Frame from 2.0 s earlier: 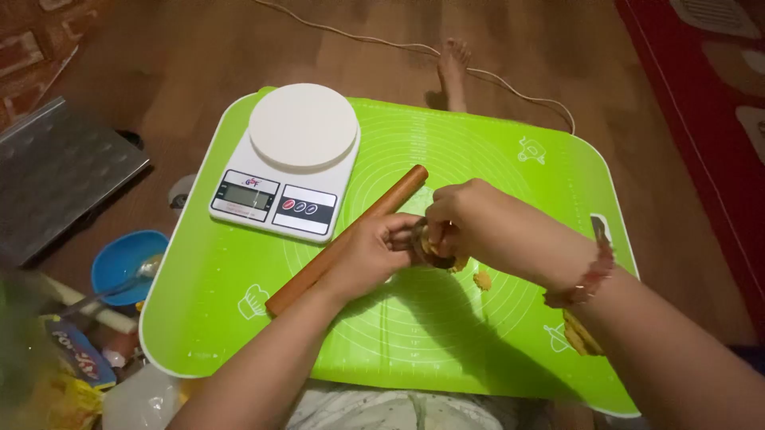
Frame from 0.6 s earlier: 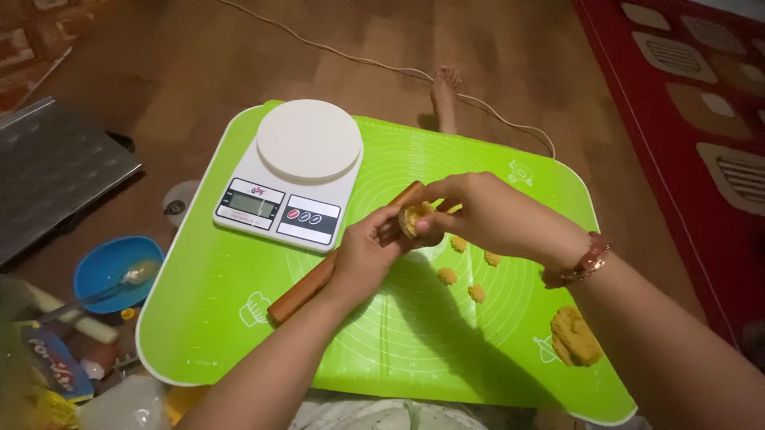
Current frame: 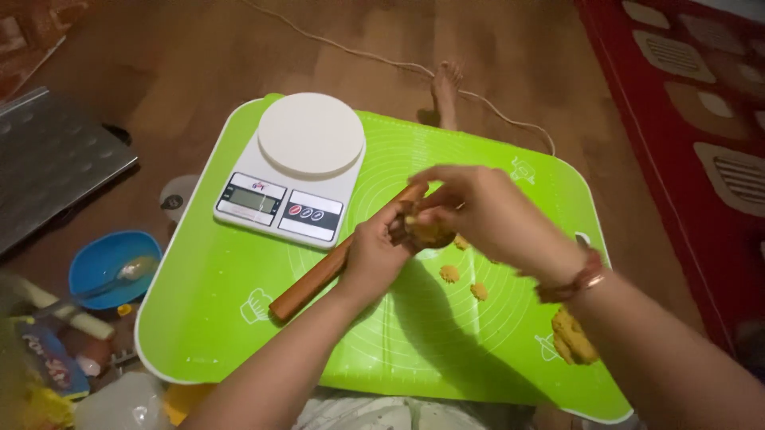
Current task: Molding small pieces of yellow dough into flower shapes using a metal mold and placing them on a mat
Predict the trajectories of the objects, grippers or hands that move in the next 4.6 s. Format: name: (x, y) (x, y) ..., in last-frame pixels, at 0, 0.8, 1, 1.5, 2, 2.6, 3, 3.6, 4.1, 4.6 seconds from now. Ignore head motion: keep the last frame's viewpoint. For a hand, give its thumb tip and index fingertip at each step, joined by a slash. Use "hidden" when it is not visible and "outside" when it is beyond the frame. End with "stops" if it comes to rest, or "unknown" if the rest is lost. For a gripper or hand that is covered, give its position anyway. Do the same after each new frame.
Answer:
metal funnel-shaped cookie mold: (418, 227) (438, 243) (439, 242) (442, 244) (434, 242) (435, 242) (433, 242) (434, 232) stops
small wad of yellow dough: (424, 223) (438, 238) (438, 239) (436, 237) (432, 236) (430, 235) (428, 233) (431, 224) stops
left hand: (436, 240)/(426, 207) (442, 256)/(440, 231) (442, 253)/(440, 232) (420, 255)/(435, 233) (434, 254)/(439, 233) (420, 254)/(431, 235) (419, 253)/(430, 232) (441, 245)/(430, 223) (444, 242)/(433, 217) (436, 246)/(430, 220)
right hand: (424, 223)/(408, 196) (454, 242)/(440, 225) (456, 231)/(440, 220) (447, 222)/(443, 218) (450, 240)/(449, 224) (443, 226)/(449, 221) (443, 230)/(447, 226) (451, 214)/(447, 215) (453, 221)/(437, 230) (444, 225)/(431, 225)

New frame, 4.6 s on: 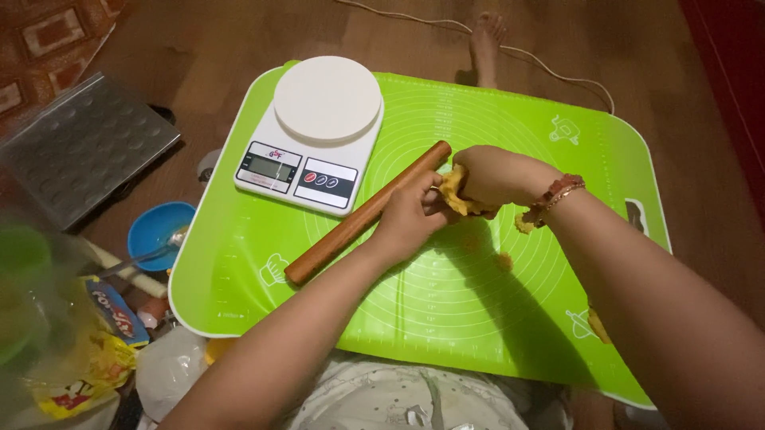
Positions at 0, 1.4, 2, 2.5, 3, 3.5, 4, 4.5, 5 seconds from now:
metal funnel-shaped cookie mold: (459, 201) (427, 315) (399, 312) (414, 314) (433, 316) (560, 261) (545, 175) (559, 126) (530, 126)
small wad of yellow dough: (455, 191) (425, 306) (399, 328) (391, 340) (445, 349) (564, 261) (559, 169) (561, 118) (529, 122)
left hand: (461, 216)/(455, 188) (410, 340)/(418, 279) (397, 327)/(405, 291) (385, 344)/(404, 309) (437, 331)/(428, 330) (555, 262)/(544, 259) (529, 158)/(546, 171) (557, 143)/(559, 99) (528, 148)/(533, 103)
right hand: (472, 193)/(458, 194) (417, 334)/(407, 290) (414, 329)/(404, 312) (380, 317)/(376, 325) (440, 355)/(423, 323) (566, 274)/(560, 241) (577, 184)/(568, 147) (573, 117)/(576, 92) (561, 106)/(548, 107)

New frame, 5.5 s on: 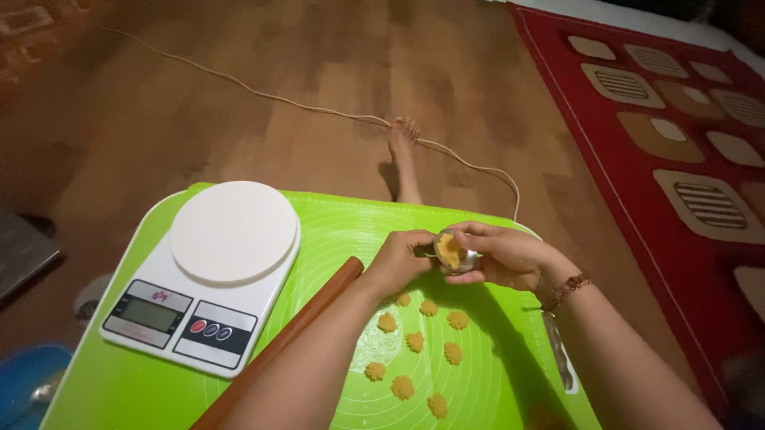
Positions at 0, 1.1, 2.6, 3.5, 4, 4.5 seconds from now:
metal funnel-shaped cookie mold: (452, 252) (483, 274) (473, 271) (472, 273) (474, 266) (425, 247)
small wad of yellow dough: (449, 250) (486, 275) (474, 271) (470, 270) (472, 261) (430, 239)
left hand: (446, 264)/(449, 253) (488, 289)/(499, 235) (467, 280)/(478, 235) (464, 283)/(480, 235) (471, 274)/(481, 224) (439, 271)/(437, 195)
right hand: (456, 232)/(444, 236) (487, 272)/(483, 268) (482, 267)/(476, 263) (482, 276)/(477, 267) (485, 263)/(479, 258) (447, 245)/(423, 226)

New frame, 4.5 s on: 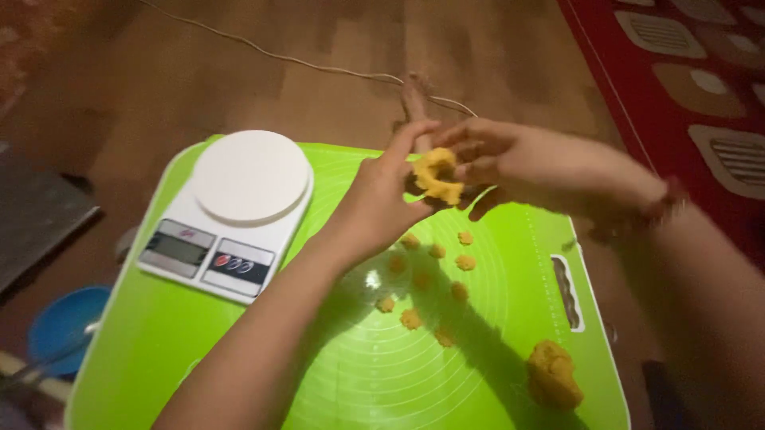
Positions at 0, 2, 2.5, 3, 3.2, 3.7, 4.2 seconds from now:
metal funnel-shaped cookie mold: (433, 184) hidden (449, 223) (450, 216) (442, 208) (431, 203) (420, 191)
small wad of yellow dough: (438, 176) hidden (452, 203) (449, 200) (438, 198) (429, 195) (420, 186)

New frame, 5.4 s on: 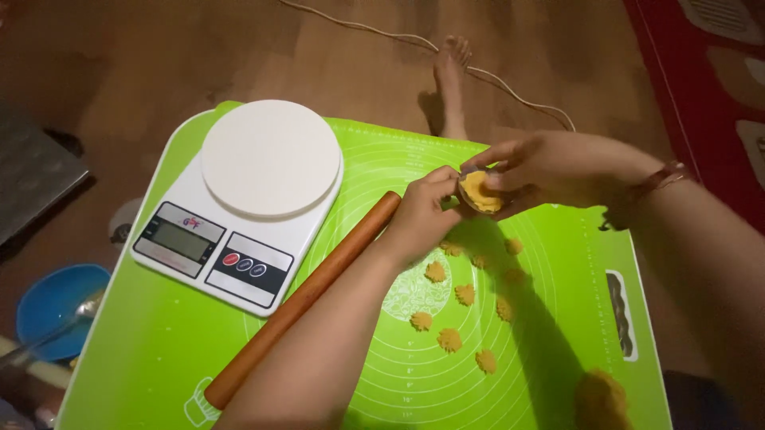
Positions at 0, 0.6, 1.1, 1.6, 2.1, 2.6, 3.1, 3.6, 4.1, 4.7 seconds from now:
metal funnel-shaped cookie mold: (478, 193) (478, 204) (470, 201) (467, 202) (468, 201) (465, 204) (460, 189) (451, 149) (416, 138) (413, 141)
small wad of yellow dough: (480, 191) (483, 201) (475, 198) (471, 198) (469, 196) (466, 199) (459, 180) (441, 145) (420, 127) (418, 125)
left hand: (479, 209)/(481, 200) (471, 217)/(472, 218) (455, 219)/(471, 215) (456, 218)/(469, 219) (454, 219)/(465, 218) (458, 218)/(467, 219) (473, 202)/(477, 198) (454, 174)/(454, 153) (437, 148)/(425, 139) (437, 146)/(426, 139)
right hand: (484, 181)/(462, 177) (492, 196)/(482, 182) (477, 197)/(486, 207) (478, 189)/(484, 195) (479, 189)/(482, 198) (478, 207)/(472, 193) (482, 192)/(489, 189) (456, 163)/(444, 125) (447, 204)/(445, 210) (640, 391)/(629, 391)

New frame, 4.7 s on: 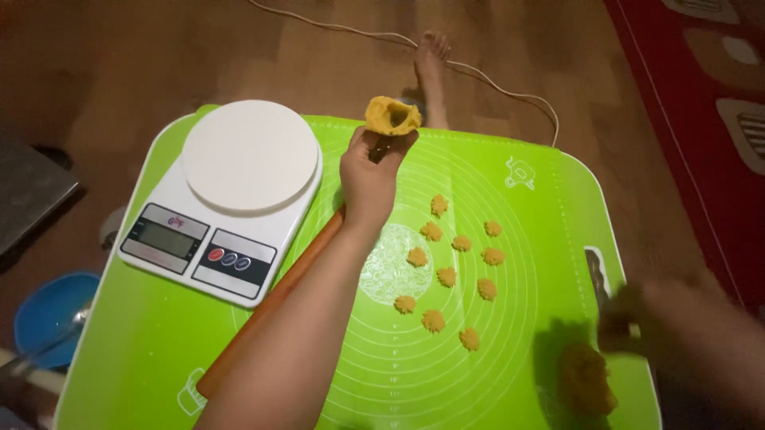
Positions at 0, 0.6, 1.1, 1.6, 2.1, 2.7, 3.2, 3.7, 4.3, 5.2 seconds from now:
metal funnel-shaped cookie mold: (388, 131) (404, 139) (480, 183) (488, 206) (489, 195) (486, 182) (486, 193) (482, 184) (483, 184) (496, 198)
small wad of yellow dough: (392, 116) (407, 126) (484, 171) (490, 195) (502, 193) (490, 181) (482, 194) (484, 187) (486, 186) (498, 195)
left hand: (411, 135)/(401, 129) (424, 149)/(414, 133) (479, 198)/(489, 189) (481, 209)/(476, 229) (493, 208)/(487, 222) (478, 194)/(487, 198) (484, 204)/(492, 204) (483, 208)/(486, 173) (479, 202)/(481, 165) (499, 206)/(501, 195)
right hand: (621, 359)/(611, 360) (588, 368)/(599, 352) (514, 234)/(519, 151) (505, 211)/(490, 174) (495, 204)/(490, 191) (527, 198)/(534, 128) (503, 193)/(486, 190) (484, 206)/(482, 187) (517, 188)/(499, 156) (502, 198)/(502, 174)

